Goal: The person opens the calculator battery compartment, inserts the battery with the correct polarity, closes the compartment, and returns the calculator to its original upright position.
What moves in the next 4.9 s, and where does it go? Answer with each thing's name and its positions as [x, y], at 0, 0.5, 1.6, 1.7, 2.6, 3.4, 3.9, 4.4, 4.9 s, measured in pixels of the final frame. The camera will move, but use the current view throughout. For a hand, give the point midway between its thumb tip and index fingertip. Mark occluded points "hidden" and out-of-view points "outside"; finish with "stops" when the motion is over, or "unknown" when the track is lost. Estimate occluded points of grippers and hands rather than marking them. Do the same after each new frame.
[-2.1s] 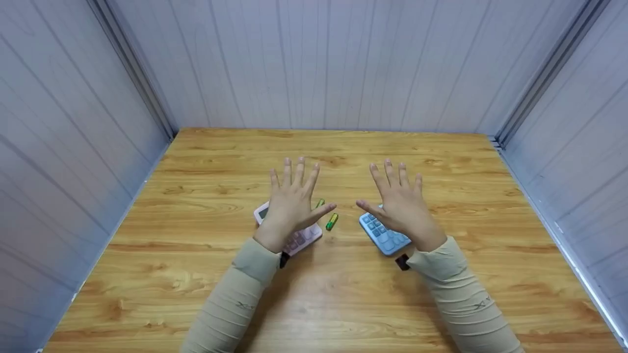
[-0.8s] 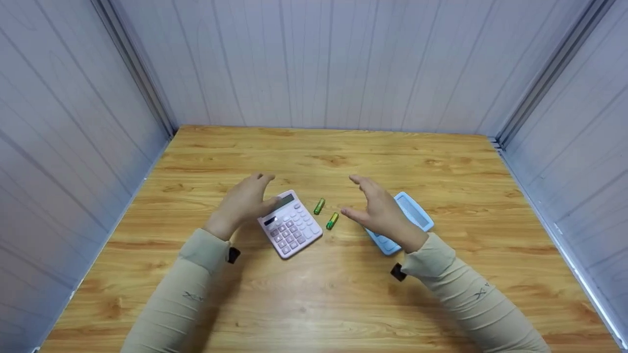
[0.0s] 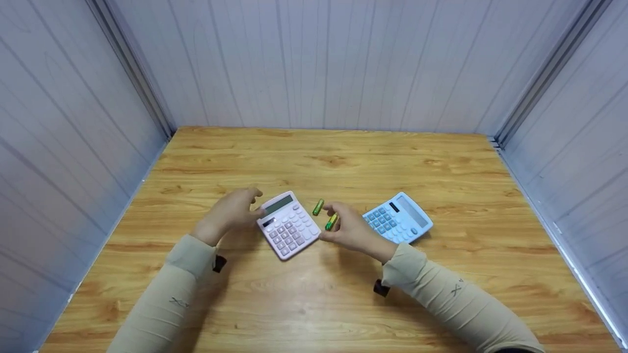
pink calculator: [289, 226] [289, 226] [288, 226] [288, 226] [298, 207] [314, 203] [321, 200] [329, 195] [339, 194]
left hand: [261, 201] [261, 209] [260, 214] [260, 214] [269, 198] [285, 197] [290, 198] [298, 196] [309, 195]
right hand: [318, 221] [310, 229] [305, 236] [305, 237] [318, 211] [334, 206] [343, 199] [352, 187] [363, 184]

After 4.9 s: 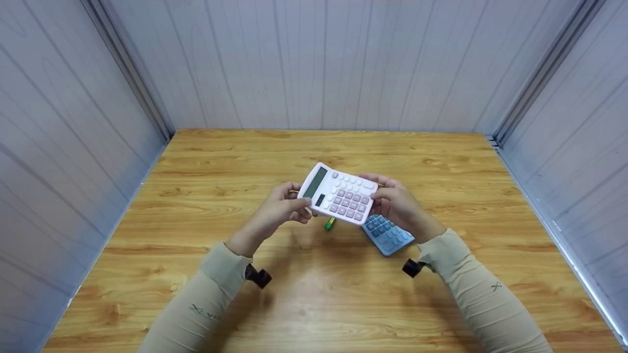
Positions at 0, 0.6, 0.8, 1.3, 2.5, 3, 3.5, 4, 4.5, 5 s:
pink calculator: [338, 194] [346, 196] [346, 199] [351, 208] [334, 201] [336, 202] [342, 205] [349, 207] [352, 205] [361, 202]
pink battery cover: hidden hidden hidden hidden [323, 210] [328, 205] [332, 205] [338, 207] [341, 203] [347, 199]
left hand: [307, 196] [310, 192] [314, 194] [324, 212] [311, 192] [314, 188] [321, 188] [326, 189] [330, 184] [334, 180]
right hand: [362, 185] [370, 187] [370, 189] [369, 197] [371, 192] [372, 189] [363, 193] [358, 198] [362, 196] [369, 194]

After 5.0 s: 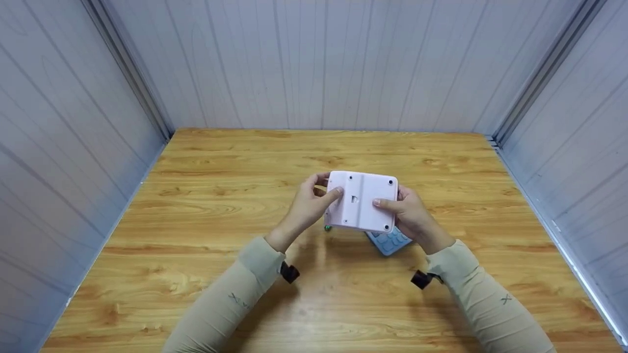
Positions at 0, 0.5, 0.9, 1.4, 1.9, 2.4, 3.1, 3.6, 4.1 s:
left hand: [334, 180] [343, 183] [346, 186] [348, 187] [348, 188] [348, 190] [348, 191] [348, 192] [345, 188]

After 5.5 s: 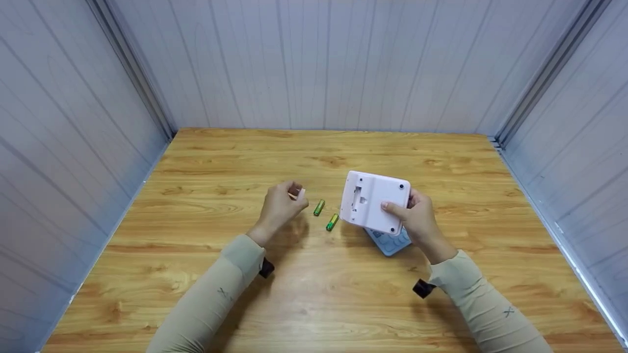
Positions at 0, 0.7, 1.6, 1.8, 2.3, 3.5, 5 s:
pink calculator: [374, 203] [375, 203] [378, 203] [378, 203] [380, 201] [384, 197] [386, 197]
pink battery cover: [300, 195] [294, 207] [293, 216] [293, 217] [293, 216] hidden hidden
left hand: [301, 193] [294, 206] [292, 218] [292, 218] [293, 218] [318, 199] [316, 203]

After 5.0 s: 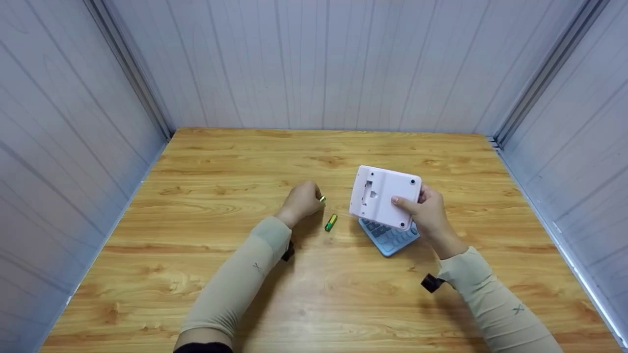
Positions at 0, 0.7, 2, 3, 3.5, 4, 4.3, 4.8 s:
green and yellow battery: [321, 200] [321, 183] [326, 189] [341, 194] [347, 197] [356, 198] stops
left hand: [315, 203] [321, 184] [328, 192] [339, 192] [346, 199] [355, 200] stops

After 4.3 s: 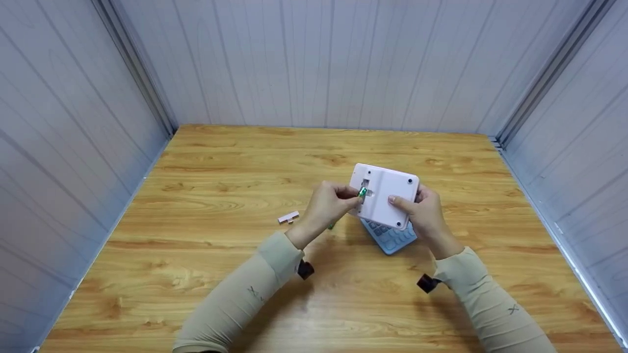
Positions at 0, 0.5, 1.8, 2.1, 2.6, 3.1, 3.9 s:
left hand: [359, 197] [359, 194] [354, 189] [351, 185] [351, 185] [353, 189] [345, 179]

